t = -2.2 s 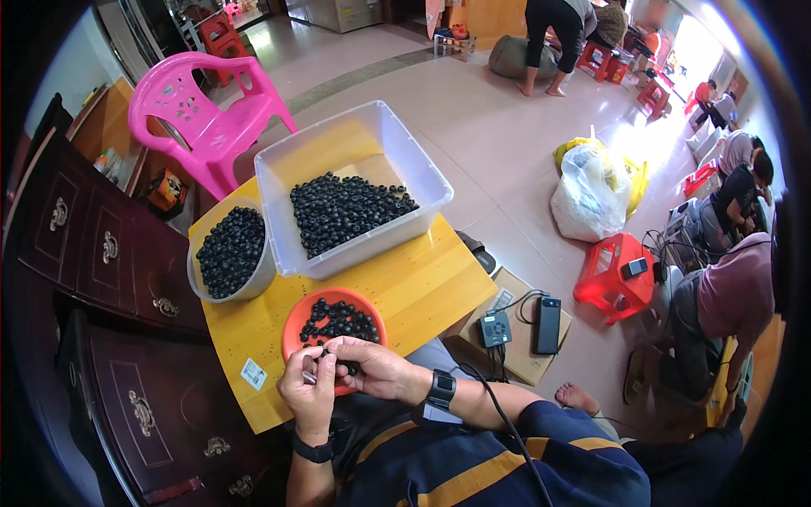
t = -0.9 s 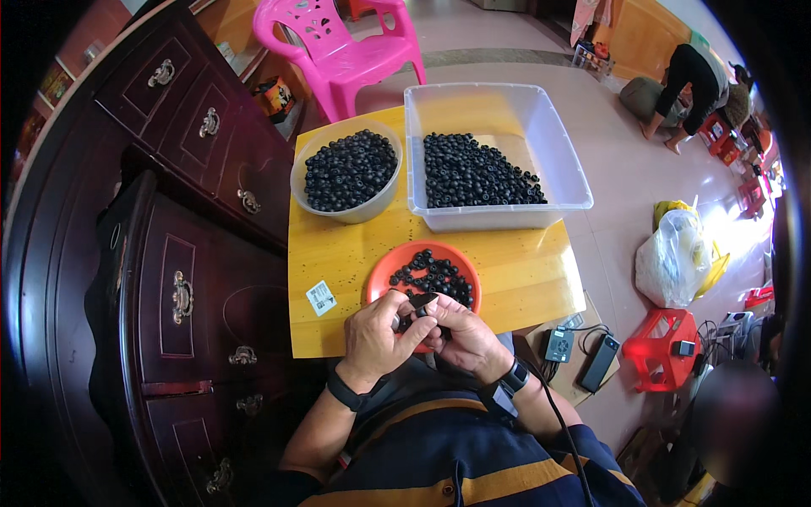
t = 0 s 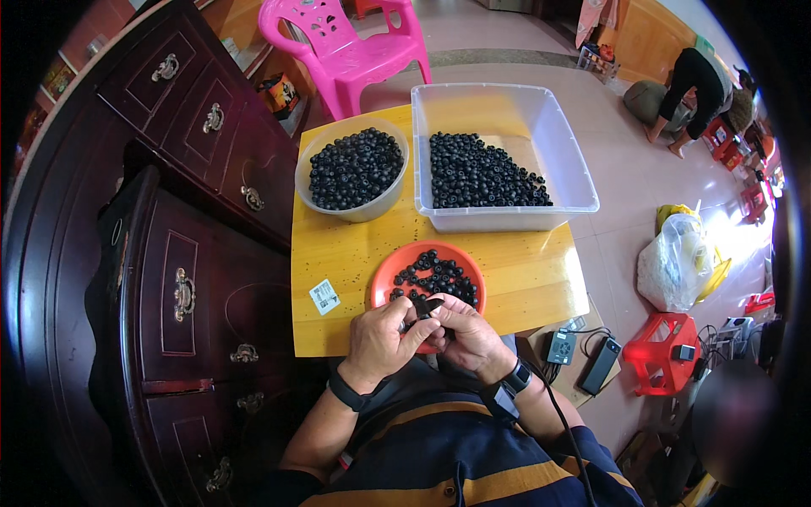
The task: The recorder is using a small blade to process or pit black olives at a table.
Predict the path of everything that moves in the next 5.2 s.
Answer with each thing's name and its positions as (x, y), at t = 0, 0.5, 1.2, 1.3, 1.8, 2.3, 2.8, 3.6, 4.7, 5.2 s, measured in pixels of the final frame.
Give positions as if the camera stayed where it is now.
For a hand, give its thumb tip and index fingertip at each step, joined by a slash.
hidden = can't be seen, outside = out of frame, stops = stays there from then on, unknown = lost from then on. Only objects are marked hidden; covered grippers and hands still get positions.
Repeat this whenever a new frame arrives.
small metal blade: (426, 307) (414, 309) (390, 273) (418, 299) (435, 310) (425, 297) (442, 301) (440, 315) (411, 326) (427, 343)
handful of black olives: (449, 335) (451, 330) (446, 325) (438, 326) (439, 330) (444, 325) (467, 321) (476, 327) (447, 337) (447, 333)
black olive: hidden hidden hidden hidden hidden hidden (449, 298) (458, 308) (424, 315) (427, 308)
left hand: (439, 322)/(412, 322) (432, 318)/(422, 305) (399, 285)/(390, 271) (421, 311)/(415, 292) (434, 323)/(427, 304) (429, 308)/(419, 299) (461, 302)/(457, 294) (466, 309)/(457, 311) (427, 321)/(424, 304) (425, 317)/(423, 308)
right hand: (436, 305)/(431, 304) (439, 299)/(434, 302) (453, 291)/(430, 295) (448, 291)/(420, 292) (434, 302)/(415, 292) (441, 300)/(433, 297) (461, 291)/(451, 291) (468, 296)/(462, 301) (438, 307)/(432, 307) (437, 305)/(432, 306)

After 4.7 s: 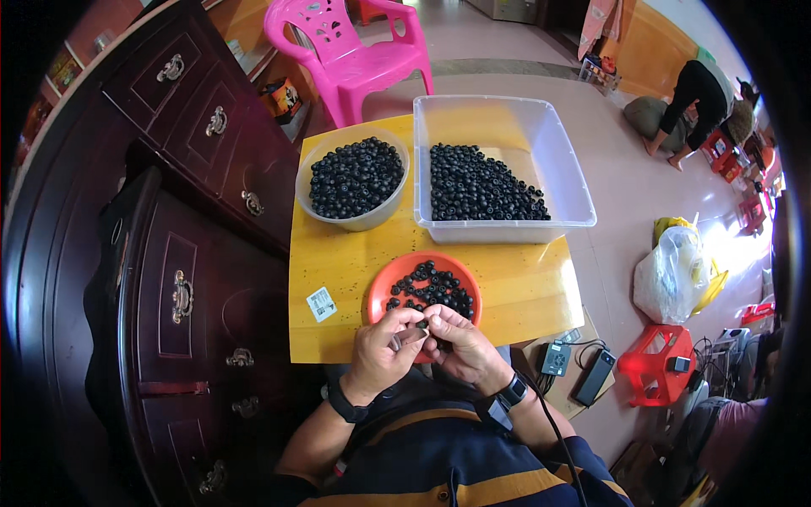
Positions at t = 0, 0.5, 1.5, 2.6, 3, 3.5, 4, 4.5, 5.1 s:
small metal blade: (409, 335) (424, 351) (423, 314) (364, 225) (467, 327) (453, 314) (436, 322) (408, 322) (395, 322)
handful of black olives: (444, 346) (444, 343) (445, 343) (465, 336) (474, 336) (470, 332) (457, 338) (443, 340) (446, 350)
left hand: (424, 331)/(422, 314) (423, 326)/(421, 318) (435, 330)/(408, 323) (387, 242)/(373, 212) (464, 336)/(466, 318) (466, 321)/(460, 311) (452, 322)/(454, 310) (435, 328)/(436, 317) (420, 326)/(423, 322)
right hand: (435, 317)/(430, 317) (434, 315)/(430, 315) (436, 318)/(433, 314) (466, 306)/(448, 304) (469, 299)/(451, 296) (468, 305)/(455, 302) (458, 311)/(445, 312) (445, 312)/(438, 317) (438, 321)/(433, 321)

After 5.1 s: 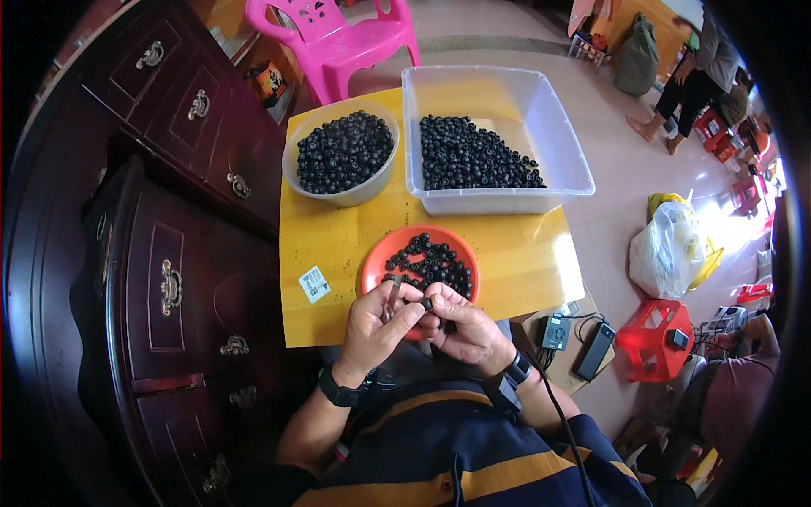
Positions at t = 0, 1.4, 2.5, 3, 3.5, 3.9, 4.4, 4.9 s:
small metal blade: (393, 298) (413, 301) (403, 307) (451, 329) (474, 337) (477, 338) (451, 347) (446, 352)
handful of black olives: (449, 327) (433, 328) (431, 328) (465, 337) (496, 341) (500, 343) (492, 354) (488, 355)
black olive: (426, 304) (410, 310) hidden hidden hidden hidden hidden hidden
black olive: hidden hidden hidden hidden hidden (487, 330) (478, 335) (468, 339)
left hand: (420, 301)/(424, 297) (423, 316)/(398, 308) (408, 317)/(400, 295) (462, 338)/(460, 320) (490, 341)/(487, 328) (495, 335)/(491, 325) (478, 346)/(472, 336) (472, 345)/(469, 334)
right hand: (440, 296)/(434, 296) (421, 303)/(417, 295) (444, 294)/(417, 293) (461, 304)/(444, 300) (495, 309)/(487, 308) (494, 315)/(488, 317) (483, 330)/(482, 330) (479, 329)/(477, 330)

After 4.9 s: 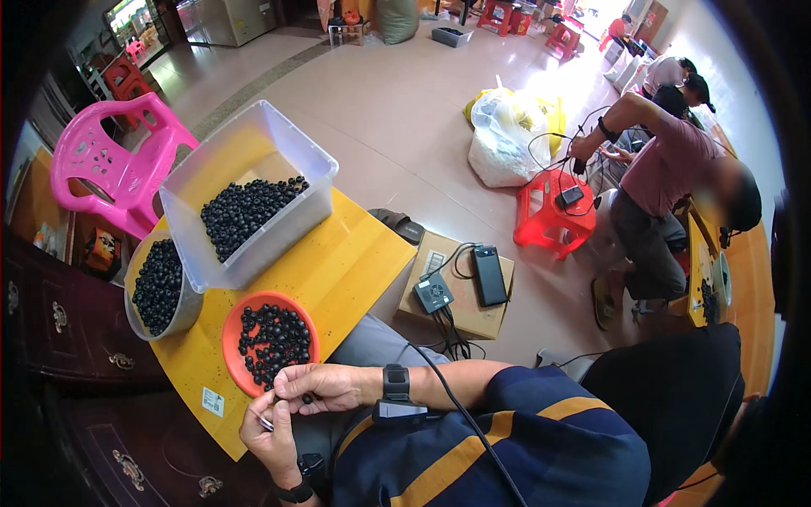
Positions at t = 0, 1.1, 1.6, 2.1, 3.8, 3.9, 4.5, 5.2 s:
small metal blade: (264, 421) (261, 429) (263, 420) (267, 412) (225, 427) (223, 427) (231, 407) (224, 405)
handful of black olives: (307, 399) (302, 403) (304, 397) (308, 386) (274, 414) (274, 414) (276, 414) (270, 420)
black olive: (276, 399) (272, 403) (274, 395) (277, 383) (249, 404) (248, 403) (249, 404) (243, 410)
left hand: (283, 401)/(275, 395) (273, 409)/(267, 405) (275, 398)/(272, 396) (279, 389)/(273, 388) (238, 415)/(235, 408) (237, 416)/(234, 409) (242, 415)/(241, 420) (234, 414)/(235, 420)
right hand: (278, 385)/(279, 387) (274, 391)/(275, 395) (278, 384)/(277, 388) (280, 371)/(280, 375) (250, 396)/(252, 399) (250, 394)/(251, 398) (250, 393)/(247, 396) (244, 402)/(243, 402)

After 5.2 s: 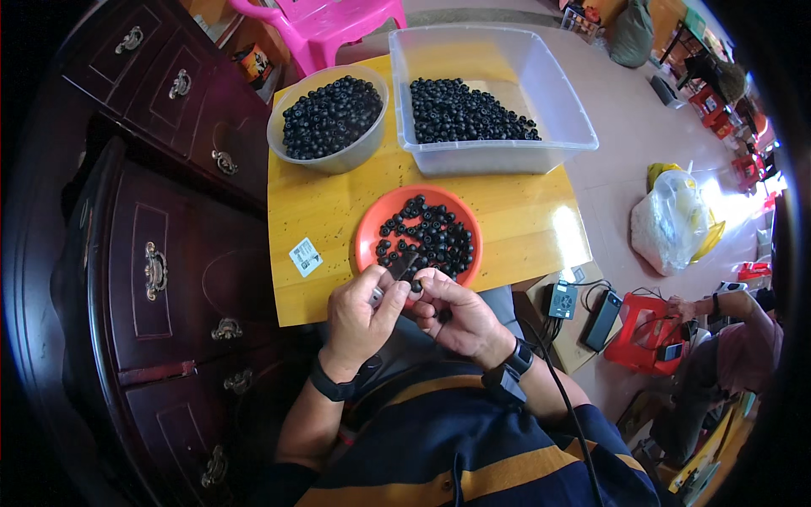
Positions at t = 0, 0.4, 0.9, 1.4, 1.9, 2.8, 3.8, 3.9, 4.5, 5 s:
small metal blade: (398, 267) (405, 272) (400, 271) (395, 259) (353, 210) (386, 249) (376, 265) (378, 268) (380, 269) (402, 254)
handful of black olives: (444, 316) (437, 310) (426, 303) (419, 296) (426, 273) hidden hidden hidden hidden hidden
left hand: (405, 285)/(394, 290) (421, 290)/(396, 286) (408, 283)/(381, 289) (392, 267)/(381, 252) (361, 229)/(347, 213) (400, 258)/(390, 241) (399, 263)/(395, 251) (399, 266)/(396, 256) (404, 263)/(400, 263) (419, 270)/(399, 259)
right hand: (428, 279)/(423, 278) (422, 270)/(421, 275) (411, 269)/(412, 270) (408, 259)/(403, 261) (426, 231)/(401, 229) (415, 228)/(395, 228) (409, 245)/(402, 247) (409, 248)/(401, 251) (422, 246)/(408, 249) (423, 241)/(411, 242)

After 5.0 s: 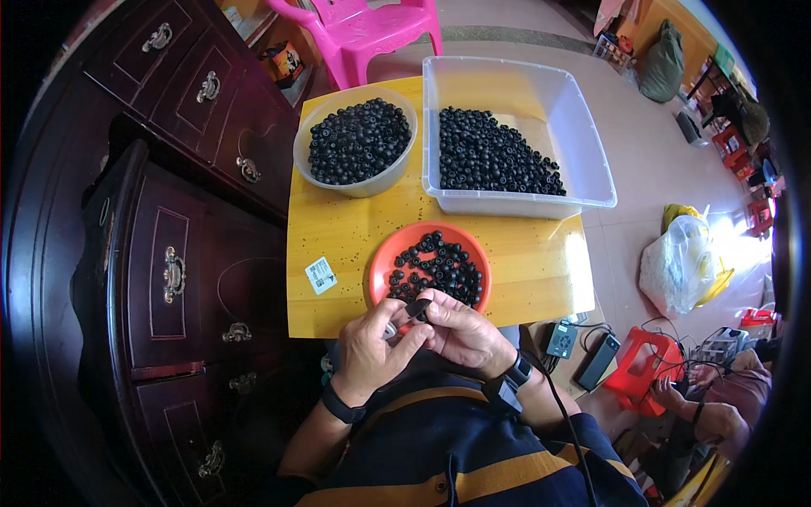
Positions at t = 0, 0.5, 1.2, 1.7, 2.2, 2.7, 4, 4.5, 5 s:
small metal blade: (412, 311) (430, 322) (433, 323) (442, 335) (379, 394) (333, 431) (416, 308) (412, 289) (426, 300)
black olive: (422, 314) hidden hidden hidden hidden (352, 419) (452, 313) (447, 297) (447, 296)
left hand: (425, 327)/(409, 314) (428, 328)/(425, 312) (437, 336)/(434, 312) (431, 341)/(434, 324) (371, 396)/(370, 387) (353, 430)/(345, 418) (446, 313)/(448, 308) (442, 293)/(442, 294) (448, 302)/(429, 301)
right hand: (432, 302)/(421, 301) (438, 314)/(436, 311) (459, 280)/(424, 290) (450, 296)/(406, 300) (391, 387)/(380, 375) (363, 410)/(355, 408) (464, 294)/(456, 302) (456, 277)/(447, 287) (456, 279)/(449, 289)

